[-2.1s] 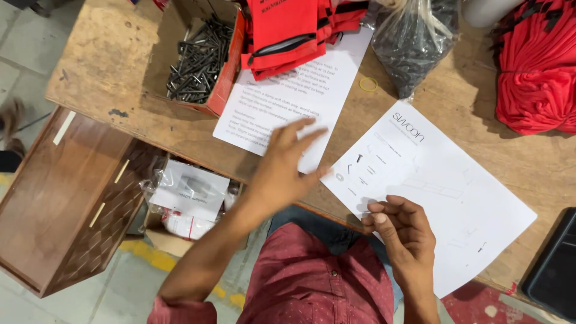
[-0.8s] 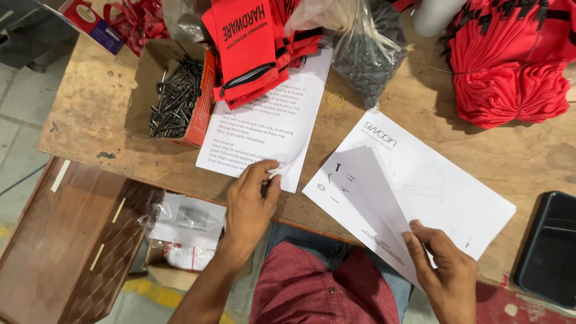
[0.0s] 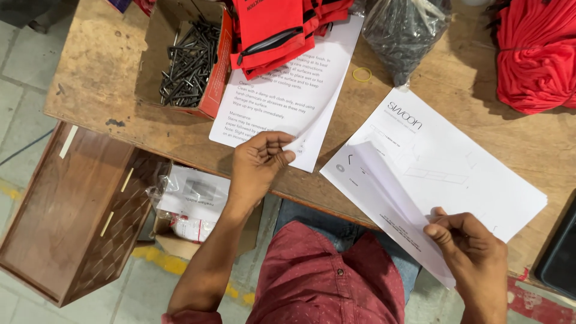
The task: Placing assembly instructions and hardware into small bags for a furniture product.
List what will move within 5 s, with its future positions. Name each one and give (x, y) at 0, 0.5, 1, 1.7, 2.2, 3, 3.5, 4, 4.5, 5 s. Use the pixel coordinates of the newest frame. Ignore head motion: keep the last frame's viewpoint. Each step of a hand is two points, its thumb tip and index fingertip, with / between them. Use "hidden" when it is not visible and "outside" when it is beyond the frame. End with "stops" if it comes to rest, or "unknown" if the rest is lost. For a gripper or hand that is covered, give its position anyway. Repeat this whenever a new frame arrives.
white care instruction sheet with text: (284, 97) (296, 112) (383, 187) (346, 231) (331, 234) (426, 183) (436, 189) hidden hidden hidden
white Swoon assembly diagram sheet: (423, 184) (434, 180) (502, 180) (416, 185) (409, 187) (417, 217) (436, 182) (413, 158) (408, 172) (410, 170)
left hand: (293, 154)/(291, 136) (307, 188)/(313, 176) (335, 230)/(342, 225) (329, 223)/(340, 217) (315, 202)/(299, 171) (318, 205)/(302, 153) (333, 179)/(307, 152) (315, 131)/(315, 114) (319, 135)/(321, 119) (319, 137)/(320, 119)
right hand: (428, 226)/(432, 225) (452, 220)/(492, 194) (399, 247)/(394, 230) (395, 260)/(379, 234) (398, 249)/(390, 229) (522, 204)/(541, 187) (483, 185)/(504, 169) (499, 183)/(507, 172) (494, 192)/(504, 181) (499, 194)/(518, 177)

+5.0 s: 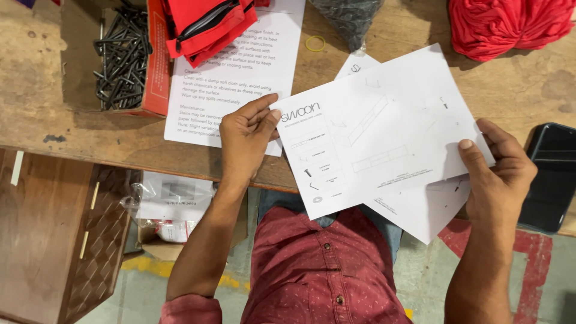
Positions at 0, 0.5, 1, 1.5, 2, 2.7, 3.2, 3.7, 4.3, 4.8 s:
white care instruction sheet with text: hidden hidden hidden (436, 85) (335, 144) (335, 143) (342, 152) (339, 152) (345, 146) (375, 142)
white Swoon assembly diagram sheet: (378, 132) (378, 132) (379, 133) (372, 121) (335, 144) (335, 143) (342, 152) (339, 152) (345, 146) (375, 142)
left hand: (279, 114)/(277, 94) (279, 113)/(276, 96) (279, 113)/(275, 95) (274, 108)/(271, 91) (280, 110)/(276, 89) (279, 108)/(278, 91) (292, 104)/(291, 89) (293, 106)/(291, 89) (292, 105)/(288, 88) (337, 74)/(341, 56)
right hand: (465, 141)/(482, 121) (463, 140)/(476, 121) (464, 141)/(478, 121) (431, 155)/(439, 129) (370, 195)/(344, 175) (349, 221)/(340, 180) (341, 140)/(358, 93) (349, 130)/(369, 91) (391, 208)/(397, 180) (416, 160)/(408, 156)

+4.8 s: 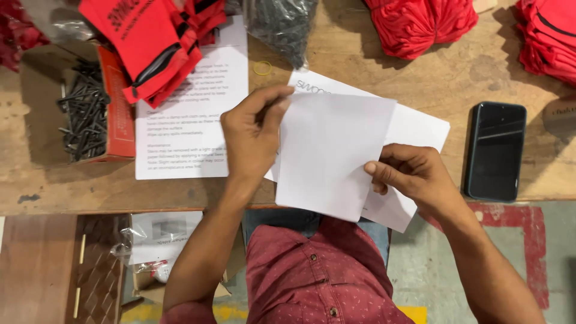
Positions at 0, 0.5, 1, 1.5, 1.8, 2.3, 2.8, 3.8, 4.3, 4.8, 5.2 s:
white care instruction sheet with text: (331, 155) (318, 129) (319, 141) (317, 140) (315, 140) (308, 132) (322, 149) (320, 143) (321, 149) (328, 161) (319, 150)
white Swoon assembly diagram sheet: (331, 155) (318, 129) (319, 141) (317, 140) (315, 140) (308, 132) (322, 149) (320, 143) (321, 149) (328, 161) (319, 150)
left hand: (284, 102)/(285, 87) (356, 194)/(351, 165) (325, 209)/(317, 191) (327, 212)/(328, 186) (336, 205)/(323, 188) (334, 185)/(325, 183) (324, 166)/(307, 166) (321, 170)/(313, 158) (309, 155)/(335, 122) (305, 147)/(333, 125) (291, 144)/(286, 137)
right hand: (372, 166)/(366, 163) (371, 158)/(363, 130) (367, 175)/(335, 153) (361, 176)/(331, 157) (366, 173)/(346, 140) (373, 173)/(366, 149) (372, 193)/(364, 169) (364, 182)/(363, 165) (350, 164)/(362, 158) (344, 167)/(346, 155) (531, 26)/(553, 20)

